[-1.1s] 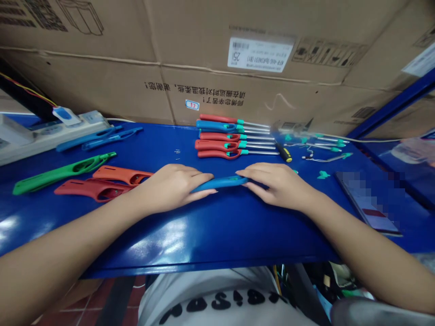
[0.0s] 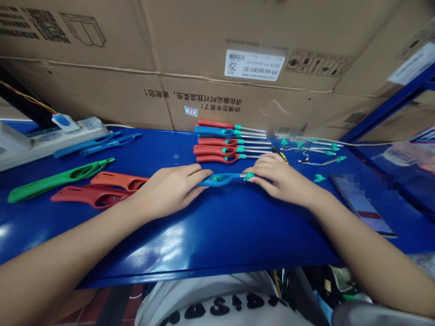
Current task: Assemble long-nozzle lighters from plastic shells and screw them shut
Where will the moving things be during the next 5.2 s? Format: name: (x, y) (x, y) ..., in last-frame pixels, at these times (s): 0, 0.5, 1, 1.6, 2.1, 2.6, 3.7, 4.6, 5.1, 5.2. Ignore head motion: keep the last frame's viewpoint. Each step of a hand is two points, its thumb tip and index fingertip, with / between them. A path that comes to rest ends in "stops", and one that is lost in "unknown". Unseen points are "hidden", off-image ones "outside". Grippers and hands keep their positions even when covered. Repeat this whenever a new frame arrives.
blue long-nozzle lighter: (217, 180) (219, 185) (218, 189) (220, 196) (226, 193) (223, 193) (233, 190) (241, 193) (227, 196) (228, 196)
black and yellow screwdriver: (283, 157) (283, 157) (283, 157) (283, 157) (283, 157) (283, 157) (283, 157) (249, 148) (200, 165) (201, 163)
left hand: (206, 186)/(211, 174) (213, 194)/(216, 184) (216, 197)/(204, 206) (211, 202)/(210, 197) (209, 196)/(215, 183) (196, 199)/(206, 187) (209, 198)/(214, 188) (214, 205)/(227, 195) (214, 212)/(231, 199) (215, 211)/(231, 199)
right hand: (248, 181)/(244, 180) (244, 186)/(241, 182) (240, 189)/(238, 187) (236, 196)/(238, 200) (260, 168)/(267, 174) (319, 169)/(312, 164) (330, 134)/(323, 132) (260, 155)/(251, 145) (210, 170)/(199, 161) (211, 166)/(203, 158)

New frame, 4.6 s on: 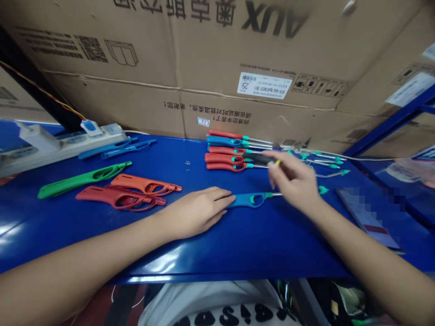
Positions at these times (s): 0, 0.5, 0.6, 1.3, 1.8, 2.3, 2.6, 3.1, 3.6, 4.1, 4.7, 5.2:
blue long-nozzle lighter: (250, 200) (237, 203) (238, 203) (256, 200) (256, 200) (256, 201) (256, 201) stops
black and yellow screwdriver: (262, 158) (215, 171) (217, 170) (278, 162) (281, 163) (277, 171) (271, 166) (283, 165) (277, 168) (275, 169) stops
left hand: (225, 211)/(237, 201) (225, 217)/(241, 206) (226, 216)/(241, 206) (232, 200)/(234, 182) (232, 202)/(232, 202) (227, 198)/(235, 198) (227, 199)/(235, 196) (228, 200)/(233, 202) (229, 202)/(234, 191) (230, 205)/(236, 192) stops
right hand: (271, 165)/(262, 156) (223, 177)/(213, 168) (225, 173)/(217, 165) (291, 146)/(285, 150) (291, 145)/(287, 152) (270, 158)/(273, 169) (260, 164)/(266, 165) (271, 154)/(278, 162) (280, 150)/(279, 155) (274, 155)/(277, 159) (276, 156)/(280, 160) (264, 174)/(267, 147)

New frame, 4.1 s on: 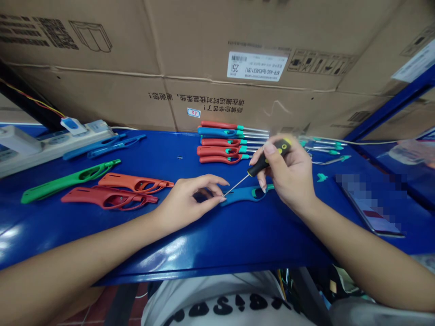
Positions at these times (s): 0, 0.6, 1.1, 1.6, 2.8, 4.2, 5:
black and yellow screwdriver: (265, 159) (267, 160) (263, 158) (252, 165) (248, 168) (234, 165) (242, 170)
left hand: (223, 199)/(228, 186) (224, 199)/(229, 186) (225, 201)/(230, 187) (228, 209)/(235, 196) (226, 208)/(230, 198) (227, 210)/(230, 200) (228, 210)/(231, 202)
right hand: (265, 144)/(269, 147) (268, 144)/(273, 148) (254, 165)/(257, 135) (245, 180)/(250, 139) (241, 184)/(250, 143) (237, 166)/(217, 140) (231, 178)/(221, 155)

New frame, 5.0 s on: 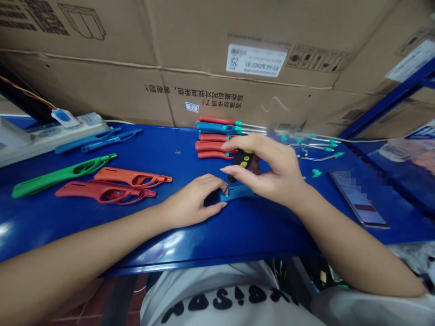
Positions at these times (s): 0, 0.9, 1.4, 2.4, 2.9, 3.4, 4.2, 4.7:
right hand: (230, 171)/(220, 148) (234, 160)/(222, 138) (244, 152)/(225, 136) (248, 153)/(224, 137) (232, 167)/(227, 151) (249, 150)/(225, 131) (237, 158)/(229, 145) (241, 157)/(220, 136)

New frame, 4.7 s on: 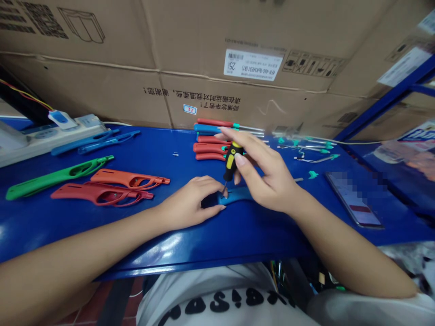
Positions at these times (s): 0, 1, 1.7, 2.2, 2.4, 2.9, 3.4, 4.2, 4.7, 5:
blue long-nozzle lighter: (241, 194) (237, 196) (230, 198) (234, 196) (237, 195) (236, 189) (224, 136) stops
black and yellow screwdriver: (232, 162) (248, 166) (244, 170) (243, 171) (261, 165) (353, 115) (312, 142) (292, 150) stops
left hand: (225, 207)/(228, 199) (225, 206)/(228, 199) (225, 206)/(229, 198) (225, 206)/(229, 199) (226, 206)/(230, 198) (215, 199)/(223, 184) (209, 142)/(215, 134) (208, 140)/(211, 135) (210, 138)/(212, 135) (210, 135)/(212, 133)
right hand: (238, 160)/(217, 138) (241, 165)/(217, 148) (238, 175)/(211, 153) (233, 176)/(219, 163) (225, 178)/(232, 164) (302, 122)/(306, 124) (289, 151)/(288, 145) (275, 161)/(270, 152) (272, 159)/(270, 153) (272, 159)/(270, 153)

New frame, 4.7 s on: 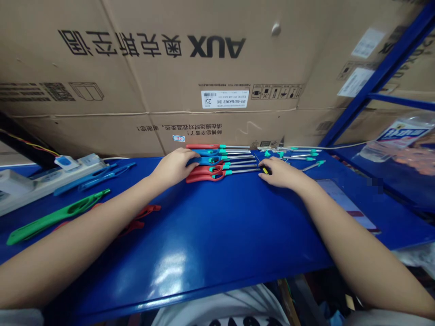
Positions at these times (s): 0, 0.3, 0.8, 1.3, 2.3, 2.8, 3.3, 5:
orange lighter shell half: (146, 210) (146, 210) (146, 210) (133, 212) (209, 205) (211, 202) (217, 218) (206, 214)
left hand: (196, 163)/(200, 159) (197, 160)/(200, 157) (192, 153)/(183, 165) (128, 207)/(151, 203) (196, 211)/(203, 196) (201, 210)/(204, 190) (205, 206)/(206, 196) (190, 220)/(198, 215)
right hand: (260, 174)/(258, 167) (259, 174)/(257, 168) (264, 157)/(262, 160) (259, 161)/(253, 158) (230, 214)/(229, 211) (231, 187)/(236, 189) (235, 210)/(249, 208) (257, 164)/(254, 166)

